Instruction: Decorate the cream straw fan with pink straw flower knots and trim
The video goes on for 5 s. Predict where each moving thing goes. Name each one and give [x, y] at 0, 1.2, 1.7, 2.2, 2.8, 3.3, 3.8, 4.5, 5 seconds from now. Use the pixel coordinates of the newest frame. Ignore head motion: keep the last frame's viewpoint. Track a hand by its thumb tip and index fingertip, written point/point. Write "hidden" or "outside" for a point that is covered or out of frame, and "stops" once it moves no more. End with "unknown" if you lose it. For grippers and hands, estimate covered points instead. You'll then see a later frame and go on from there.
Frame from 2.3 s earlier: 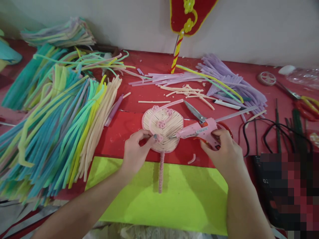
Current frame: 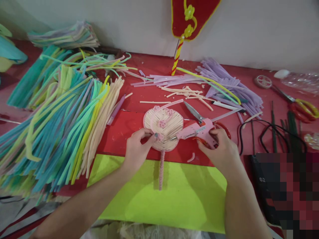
pink hot glue gun: [201, 130] [203, 130] [213, 127] [241, 126] [236, 127] stops
pink straw flower knot with long tail: [160, 137] [160, 137] [160, 137] [159, 136] [173, 140] [172, 138] [171, 137] stops
left hand: [156, 136]/[155, 137] [156, 136]/[155, 137] [156, 136]/[154, 136] [155, 136]/[155, 136] [169, 140]/[167, 140] [170, 138]/[166, 138] [165, 138]/[165, 139] [161, 137]/[161, 138] [167, 154]/[169, 141]
right hand: [198, 141]/[208, 136] [201, 142]/[211, 136] [207, 138]/[219, 134] [230, 132]/[244, 131] [179, 138]/[178, 137] [174, 137]/[174, 137] [174, 135]/[172, 136] stops

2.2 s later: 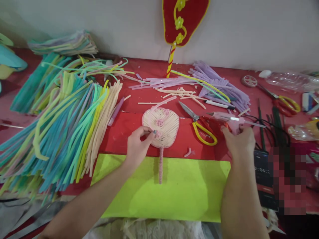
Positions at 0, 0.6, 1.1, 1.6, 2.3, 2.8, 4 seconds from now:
pink straw flower knot with long tail: [158, 134] [170, 136] [169, 135] stops
left hand: [154, 134]/[153, 134] [167, 136]/[165, 137] [167, 134]/[164, 135] [163, 135]/[163, 136] [160, 135]/[159, 136] [165, 149]/[167, 138] [160, 136]/[162, 137]
right hand: [222, 128]/[235, 126] [176, 134]/[174, 134] [171, 134]/[171, 134] stops

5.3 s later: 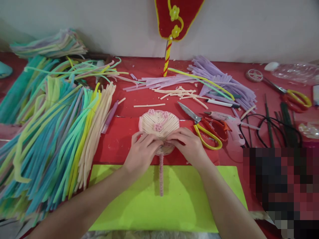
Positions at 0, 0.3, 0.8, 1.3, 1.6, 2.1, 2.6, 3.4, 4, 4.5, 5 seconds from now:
left hand: [160, 145]/[162, 145] [159, 147]/[161, 142] [168, 164]/[164, 147] [170, 164]/[165, 147] [172, 165]/[166, 147] [171, 165]/[167, 146] [171, 169]/[165, 149] [172, 169]/[167, 153] [165, 165]/[164, 151] [166, 161]/[165, 145] [166, 160]/[164, 145]
right hand: [170, 139]/[166, 142] [171, 138]/[166, 142] [170, 139]/[166, 142] [169, 139]/[167, 141] [171, 139]/[168, 141] [178, 151]/[171, 141] [178, 153]/[173, 141] [176, 158]/[169, 152] [181, 160]/[174, 154] [175, 158]/[170, 145] [174, 157]/[169, 145]

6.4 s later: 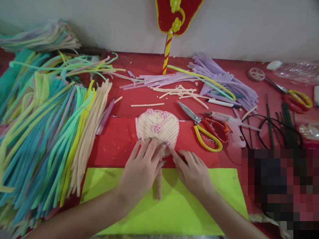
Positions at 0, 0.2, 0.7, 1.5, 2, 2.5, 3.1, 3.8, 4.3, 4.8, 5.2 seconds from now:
left hand: [161, 158]/[164, 145] [159, 158]/[164, 144] [157, 158]/[164, 144] [159, 151]/[164, 144] [162, 148]/[163, 146] [161, 149]/[162, 148] [160, 149]/[162, 149] [146, 145]/[147, 142] [146, 142]/[146, 137] [146, 139]/[151, 128] [146, 141]/[151, 128]
right hand: [177, 161]/[170, 148] [176, 161]/[170, 149] [175, 159]/[168, 147] [174, 148]/[172, 148] [168, 145]/[173, 147] [167, 144]/[175, 147] [166, 144]/[175, 147] [169, 145]/[171, 145] [164, 146]/[163, 148] stops

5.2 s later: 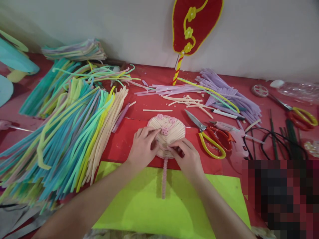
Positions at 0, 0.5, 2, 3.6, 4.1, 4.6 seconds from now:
yellow-handled scissors: [204, 131] [204, 131] [204, 131] [204, 131] [203, 125] [203, 119]
left hand: [155, 141]/[161, 130] [155, 140]/[161, 131] [154, 137]/[161, 133] [160, 147]/[160, 134] [157, 136]/[160, 134] [157, 135]/[161, 132]
right hand: [171, 148]/[170, 150] [171, 148]/[170, 150] [180, 143]/[177, 147] [214, 142]/[217, 138] unknown

